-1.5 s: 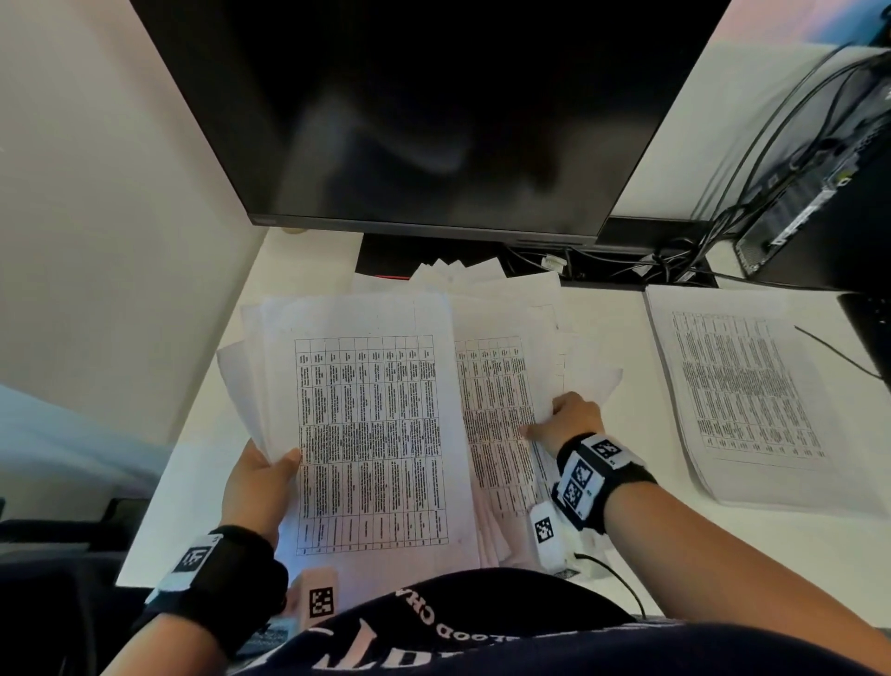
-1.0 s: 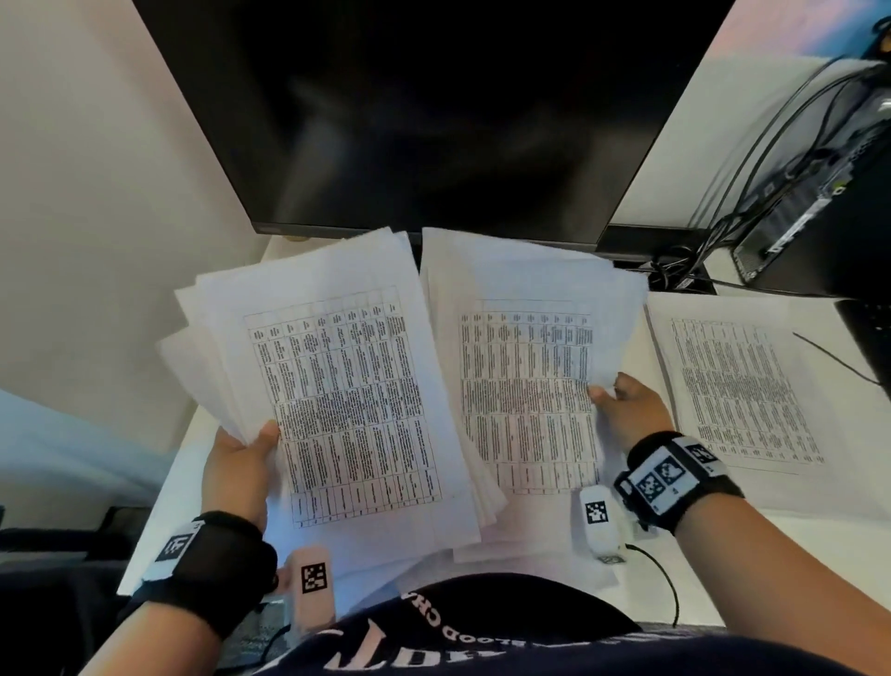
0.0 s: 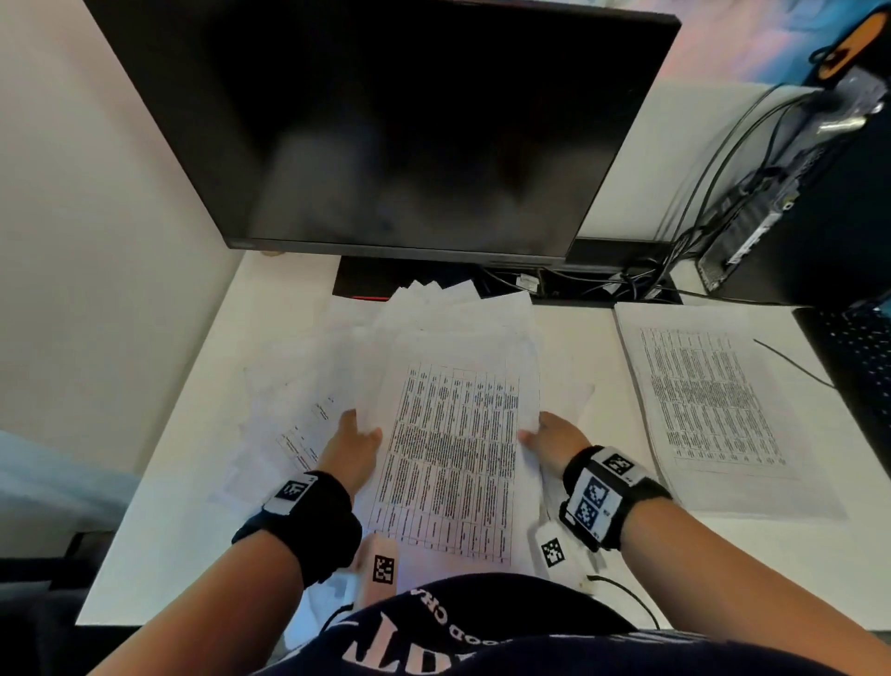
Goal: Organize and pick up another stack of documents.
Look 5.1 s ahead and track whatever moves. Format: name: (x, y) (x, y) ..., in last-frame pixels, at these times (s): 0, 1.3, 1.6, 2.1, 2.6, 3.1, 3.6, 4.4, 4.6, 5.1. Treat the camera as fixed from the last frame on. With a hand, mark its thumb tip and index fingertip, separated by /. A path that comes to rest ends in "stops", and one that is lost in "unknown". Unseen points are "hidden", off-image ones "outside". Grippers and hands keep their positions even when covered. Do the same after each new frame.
stack of printed documents: (451, 449) (430, 339) (425, 333) (427, 321) (432, 328) (427, 321) (416, 330) (448, 310) (446, 297) (458, 294)
left hand: (375, 429)/(365, 414) (317, 337)/(310, 312) (297, 319)/(310, 311) (332, 354)/(340, 339) (344, 336)/(333, 306) (334, 314)/(332, 291) (337, 327)/(330, 294) (366, 319)/(354, 283) (371, 314)/(351, 284) (383, 319)/(376, 288)
right hand: (518, 424)/(535, 420) (533, 350)/(540, 318) (530, 336)/(529, 308) (500, 343)/(508, 329) (519, 326)/(537, 300) (523, 299)/(567, 248) (529, 259)/(542, 199) (532, 300)/(567, 265) (540, 256)/(589, 175) (586, 247)/(627, 174)

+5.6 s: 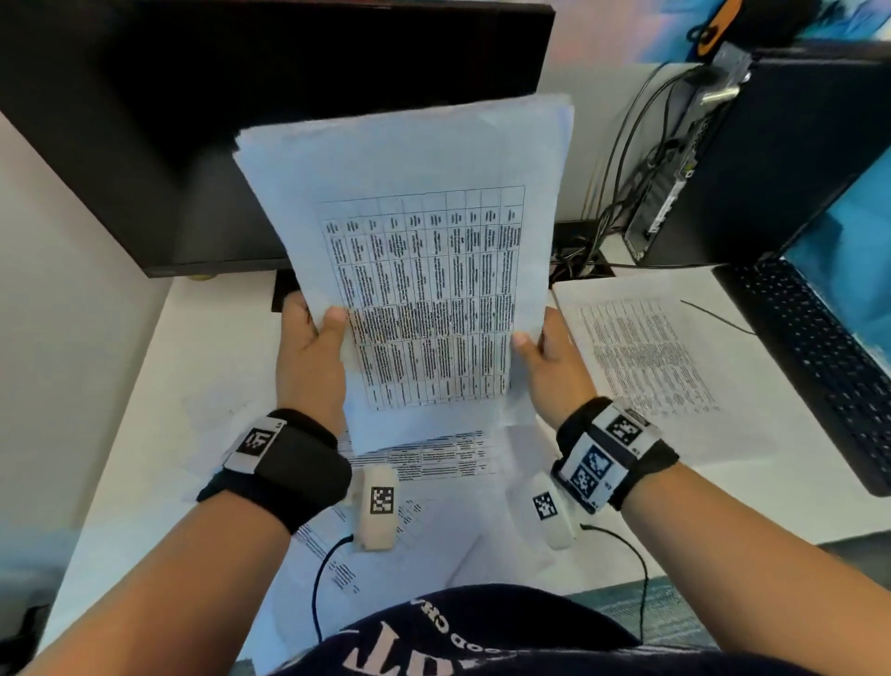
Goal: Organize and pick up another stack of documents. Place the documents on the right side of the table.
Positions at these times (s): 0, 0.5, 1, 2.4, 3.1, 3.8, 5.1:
stack of printed documents: (422, 286) (499, 338) hidden (654, 362) stops
stack of printed documents: (418, 459) (418, 459) (418, 459) (418, 459) (409, 428) (370, 464) (412, 463)
left hand: (338, 310)/(332, 283) (429, 325)/(431, 323) unknown
right hand: (517, 332)/(514, 307) (573, 361)/(572, 351) unknown

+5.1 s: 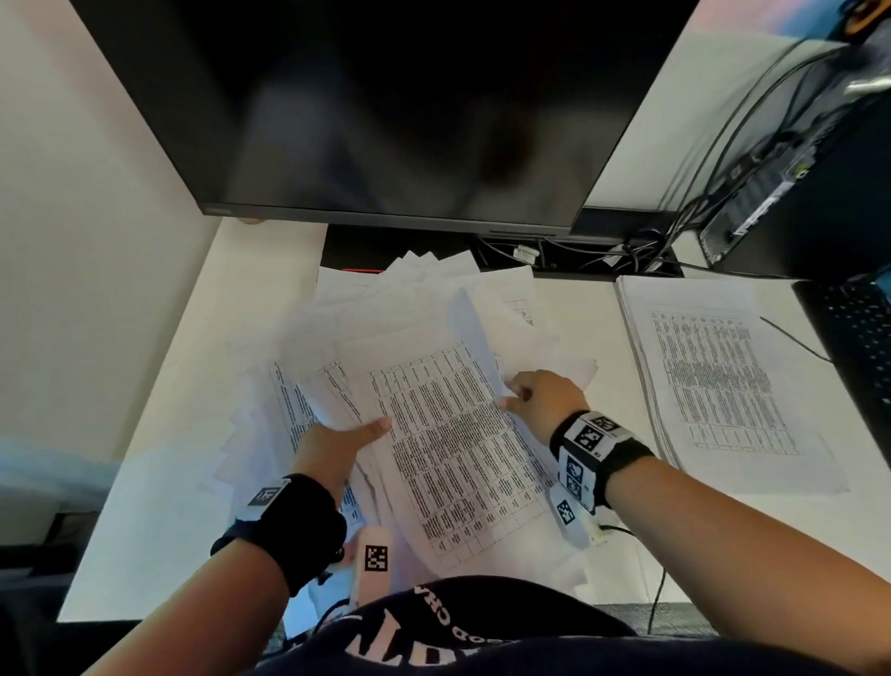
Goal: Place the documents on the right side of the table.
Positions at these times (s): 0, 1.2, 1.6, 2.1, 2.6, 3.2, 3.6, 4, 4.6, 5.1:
stack of printed documents: (452, 446) (458, 212) (457, 271) (467, 264) (508, 370) (498, 422) (482, 430) (472, 419) (421, 431) (451, 214)
left hand: (393, 416)/(370, 420) (340, 262)/(336, 230) (349, 285)/(348, 251) (371, 302)/(364, 272) (377, 368)/(385, 368) (325, 440)/(299, 444) (306, 419)/(299, 407) (255, 391)/(262, 386) (345, 389)/(346, 383) (321, 258)/(310, 222)
right hand: (495, 393)/(509, 393) (556, 286)/(578, 245) (548, 306)/(560, 278) (550, 308)/(565, 281) (592, 341)/(584, 330) (571, 389)/(564, 383) (555, 403)/(551, 398) (564, 397)/(560, 393) (483, 401)/(492, 399) (550, 268)/(551, 253)

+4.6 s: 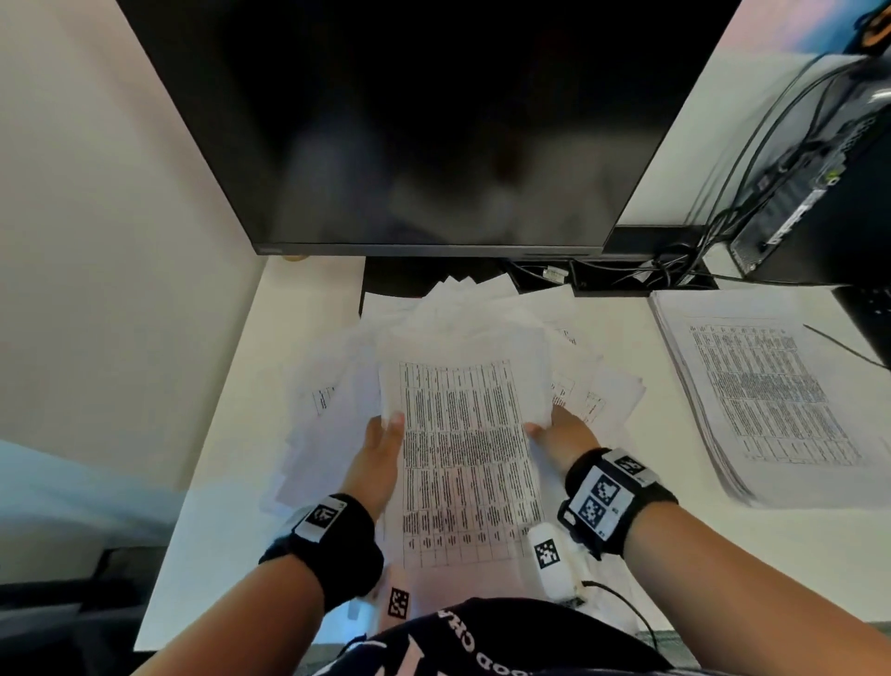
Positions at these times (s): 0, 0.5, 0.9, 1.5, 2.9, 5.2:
stack of printed documents: (465, 453) (497, 237) (496, 281) (485, 284) (505, 308) hidden
left hand: (398, 413)/(395, 407) (388, 287)/(381, 255) (396, 269)/(384, 228) (397, 276)/(383, 247) (400, 248)/(391, 146) unknown
right hand: (530, 420)/(537, 418) (600, 286)/(601, 271) (596, 278)/(599, 238) (595, 217)/(638, 125) (584, 315)/(601, 282) unknown

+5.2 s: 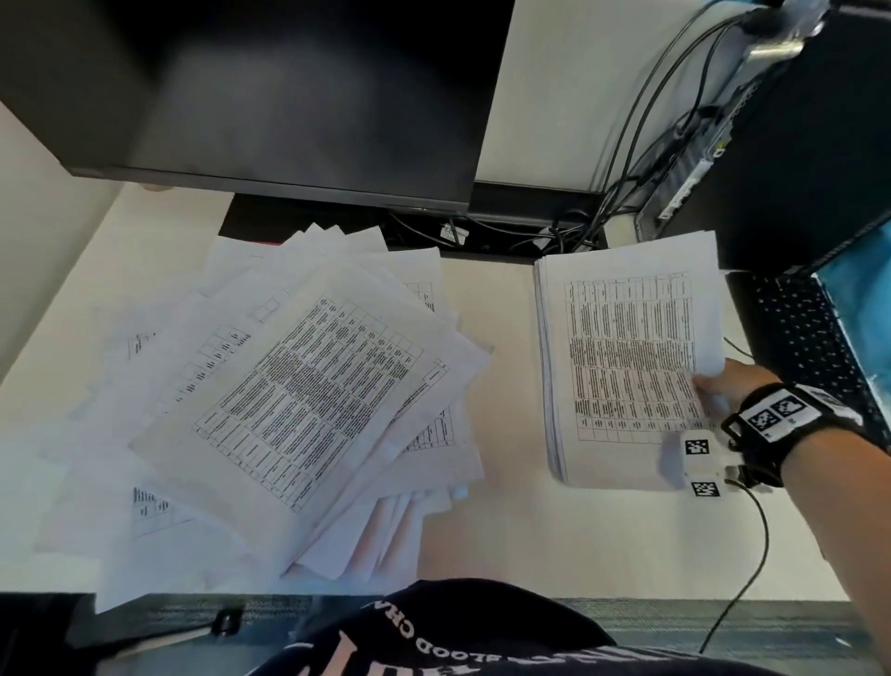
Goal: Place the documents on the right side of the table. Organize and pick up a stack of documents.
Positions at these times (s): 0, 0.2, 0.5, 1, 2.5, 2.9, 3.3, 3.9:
stack of printed documents: (306, 397) (306, 397) (306, 397) (306, 397) (186, 367) (177, 409) (230, 363) (196, 376)

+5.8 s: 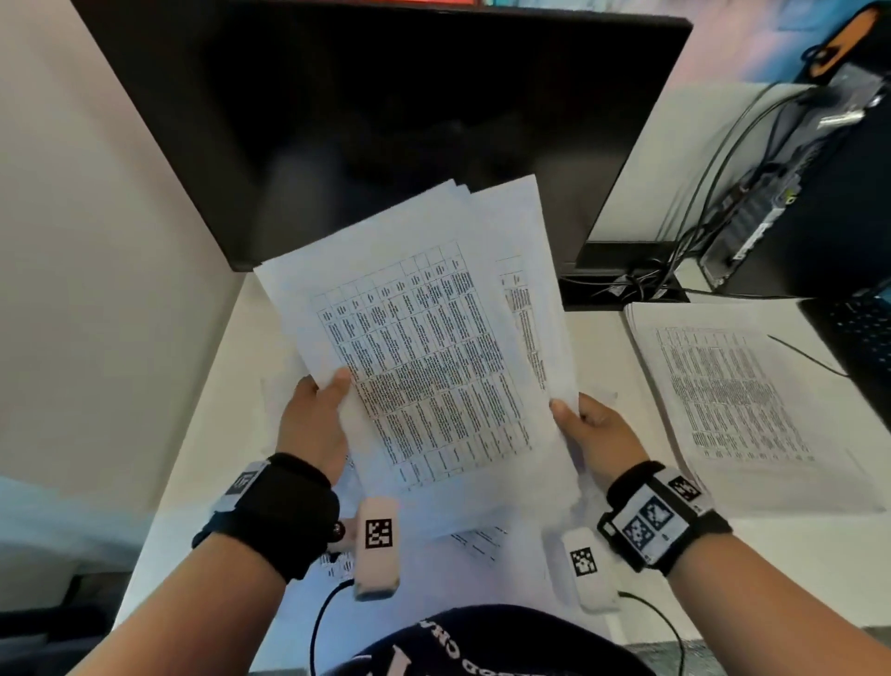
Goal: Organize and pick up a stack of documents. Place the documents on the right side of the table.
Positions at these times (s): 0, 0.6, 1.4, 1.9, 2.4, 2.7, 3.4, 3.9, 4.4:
stack of printed documents: (422, 362) (458, 313) (480, 328) (569, 401) (632, 400) (667, 400) (739, 400) stops
thin bunch of printed sheets: (473, 541) (473, 541) (473, 541) (473, 541) (473, 541) (473, 541) (473, 541) (467, 461) (457, 414)
left hand: (349, 368)/(345, 365) (359, 335)/(357, 299) (391, 339)/(379, 303) (485, 363)/(489, 367) unknown
right hand: (543, 396)/(532, 404) (560, 346)/(547, 319) (568, 368)/(563, 352) (640, 395)/(631, 379) unknown

